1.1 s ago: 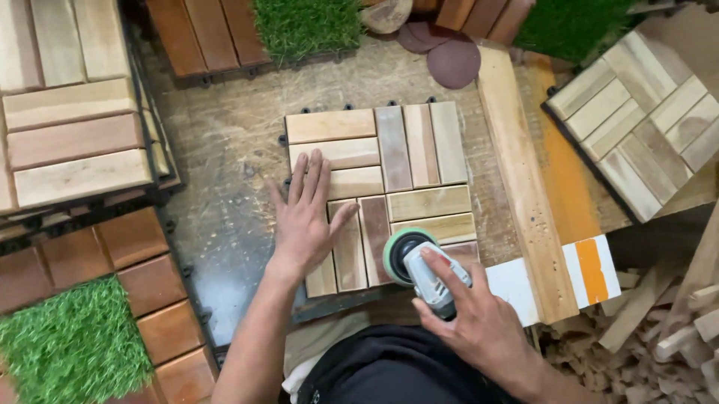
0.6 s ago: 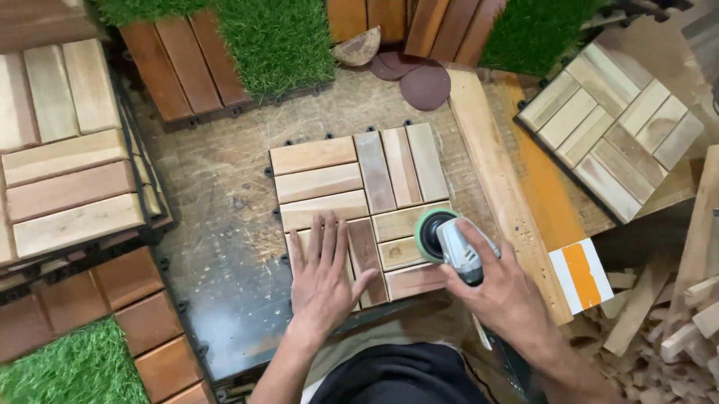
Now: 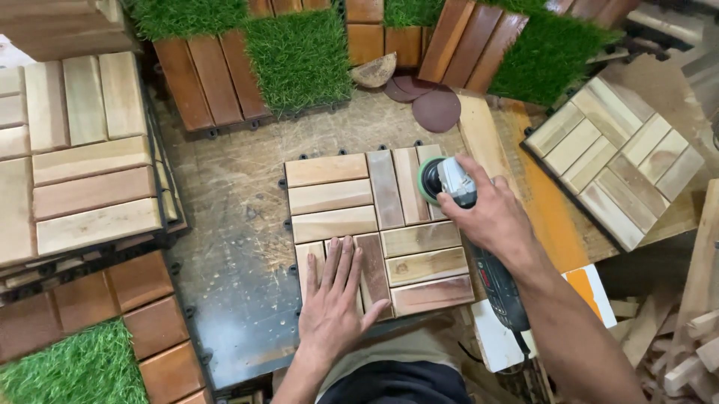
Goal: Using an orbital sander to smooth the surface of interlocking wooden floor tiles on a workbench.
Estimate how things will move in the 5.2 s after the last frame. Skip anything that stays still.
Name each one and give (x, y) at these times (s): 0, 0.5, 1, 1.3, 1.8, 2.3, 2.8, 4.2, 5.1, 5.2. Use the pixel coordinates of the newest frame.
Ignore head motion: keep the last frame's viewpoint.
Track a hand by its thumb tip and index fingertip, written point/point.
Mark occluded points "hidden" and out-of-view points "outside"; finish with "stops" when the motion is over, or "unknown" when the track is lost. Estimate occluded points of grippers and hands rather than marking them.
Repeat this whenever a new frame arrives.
corded orbital sander with green pad: (470, 213) (436, 192) (368, 186) (341, 192) (333, 212) (421, 197) (460, 211) (399, 246) (368, 262) (351, 256)
left hand: (391, 303)/(359, 247) (389, 300)/(360, 246) (384, 294)/(356, 249) (380, 292)/(354, 251) (377, 294)/(353, 253) (379, 295)/(355, 256) (380, 293)/(356, 255) (364, 325)/(308, 286) (326, 335)/(293, 308) (325, 336)/(293, 310)
right hand: (442, 195)/(459, 157) (405, 164)/(420, 124) (329, 163)/(343, 122) (300, 173)/(311, 128) (286, 193)/(298, 147) (385, 169)/(402, 130) (432, 181)/(454, 144) (365, 240)/(374, 183) (333, 258)/(339, 201) (317, 257)/(318, 199)

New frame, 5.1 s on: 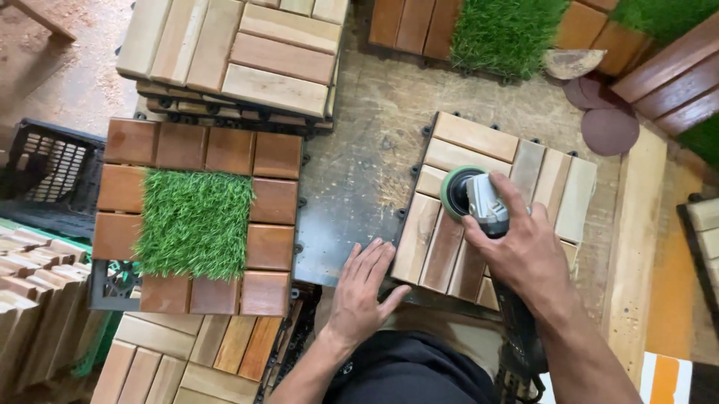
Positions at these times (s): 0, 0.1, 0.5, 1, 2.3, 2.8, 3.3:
corded orbital sander with green pad: (498, 241) (485, 227) (458, 249) (459, 259) (524, 274) (532, 294) (576, 311)
left hand: (409, 287)/(393, 248) (408, 288)/(393, 249) (386, 278)/(374, 244) (378, 279)/(368, 246) (427, 275)/(419, 233) (431, 275)/(428, 232) (463, 263)/(449, 212)
right hand: (466, 222)/(493, 172) (453, 214)/(478, 160) (425, 253)/(440, 194) (431, 265)/(445, 205) (494, 276)/(518, 220) (501, 303)/(523, 246) (544, 312)/(577, 259)

